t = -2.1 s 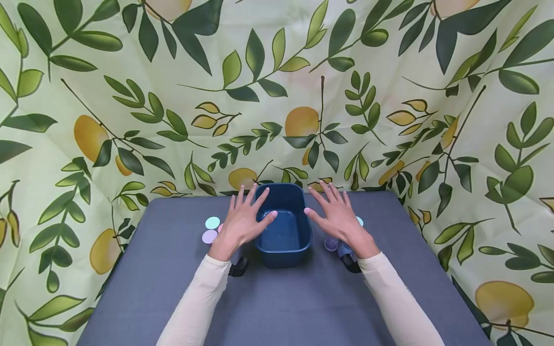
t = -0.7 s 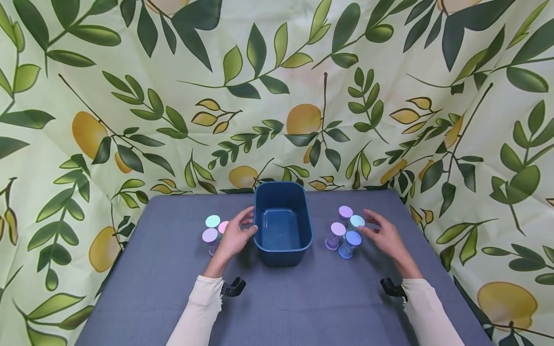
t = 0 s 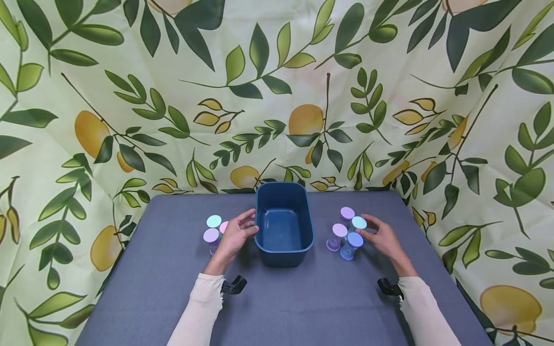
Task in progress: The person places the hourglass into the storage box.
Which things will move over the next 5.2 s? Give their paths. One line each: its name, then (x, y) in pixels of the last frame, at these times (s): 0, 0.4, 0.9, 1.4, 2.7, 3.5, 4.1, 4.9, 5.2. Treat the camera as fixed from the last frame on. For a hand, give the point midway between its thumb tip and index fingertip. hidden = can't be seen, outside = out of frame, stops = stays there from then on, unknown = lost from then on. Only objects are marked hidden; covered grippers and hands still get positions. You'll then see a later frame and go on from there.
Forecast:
mint green hourglass: (356, 228) (359, 228) (370, 222) (366, 210) (307, 187) (280, 189) (274, 196) (272, 206) (271, 210)
right hand: (364, 224) (366, 226) (379, 218) (376, 205) (312, 179) (282, 181) (275, 189) (273, 201) (272, 204)

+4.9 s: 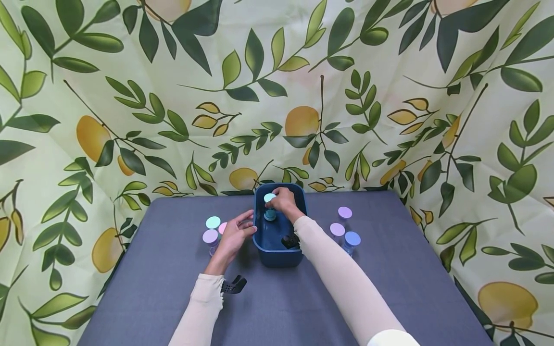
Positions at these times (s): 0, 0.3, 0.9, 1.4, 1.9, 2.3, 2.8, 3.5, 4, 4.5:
right hand: (271, 201) (270, 205) (272, 201) (275, 187) (287, 185) (310, 195) (333, 213) (348, 233) (353, 238) (356, 240)

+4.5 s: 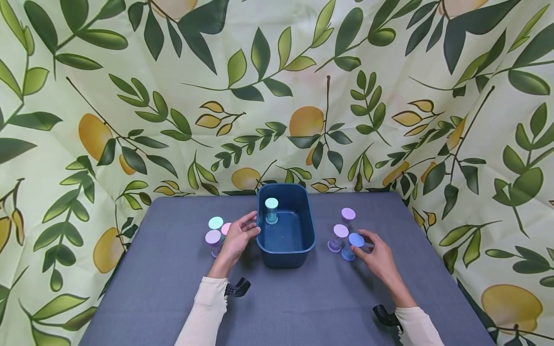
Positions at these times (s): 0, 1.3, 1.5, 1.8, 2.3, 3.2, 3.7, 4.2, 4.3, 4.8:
blue hourglass: (352, 247) (360, 247) (360, 245) (358, 241) (348, 227) (312, 209) (294, 202) (285, 202) (283, 204) (277, 210)
right hand: (360, 241) (367, 242) (368, 239) (365, 235) (355, 220) (317, 202) (298, 194) (286, 193) (284, 194) (275, 201)

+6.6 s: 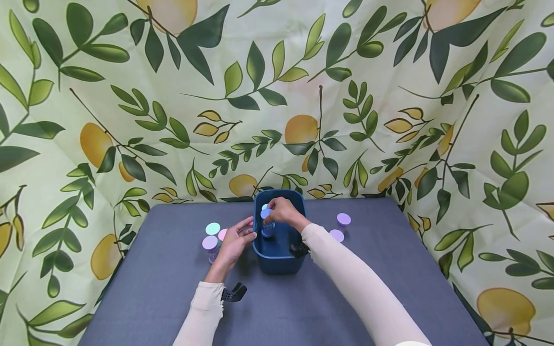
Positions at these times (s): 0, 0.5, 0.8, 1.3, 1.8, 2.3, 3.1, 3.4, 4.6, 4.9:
right hand: (268, 218) (269, 220) (270, 222) (270, 223) (271, 225) (271, 226) (271, 224) (273, 218) (317, 208) (335, 208)

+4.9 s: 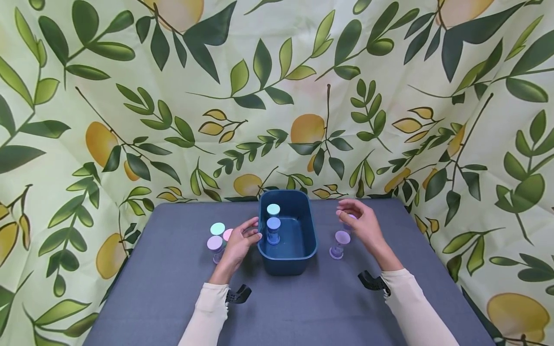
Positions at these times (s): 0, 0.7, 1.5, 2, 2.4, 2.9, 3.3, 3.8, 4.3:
purple hourglass: (349, 222) (349, 222) (349, 222) (347, 226) (349, 226) (359, 223) (363, 215) (353, 206) (333, 208)
right hand: (342, 210) (363, 214) (359, 220) (354, 223) (354, 224) (366, 217) (371, 208) (360, 198) (341, 200)

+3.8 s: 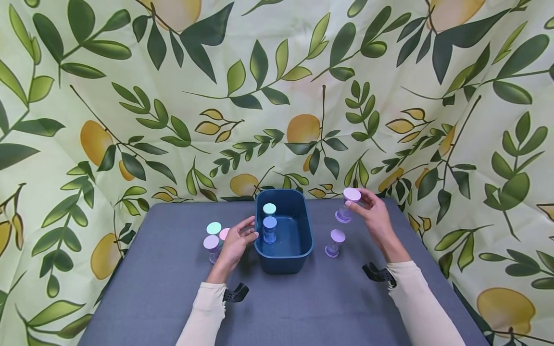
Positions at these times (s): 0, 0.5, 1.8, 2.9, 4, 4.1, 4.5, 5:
purple hourglass: (348, 205) (329, 206) (283, 226) (272, 243) stops
right hand: (355, 197) (336, 199) (285, 219) (273, 241) (273, 248) (274, 248) (276, 240) (288, 225)

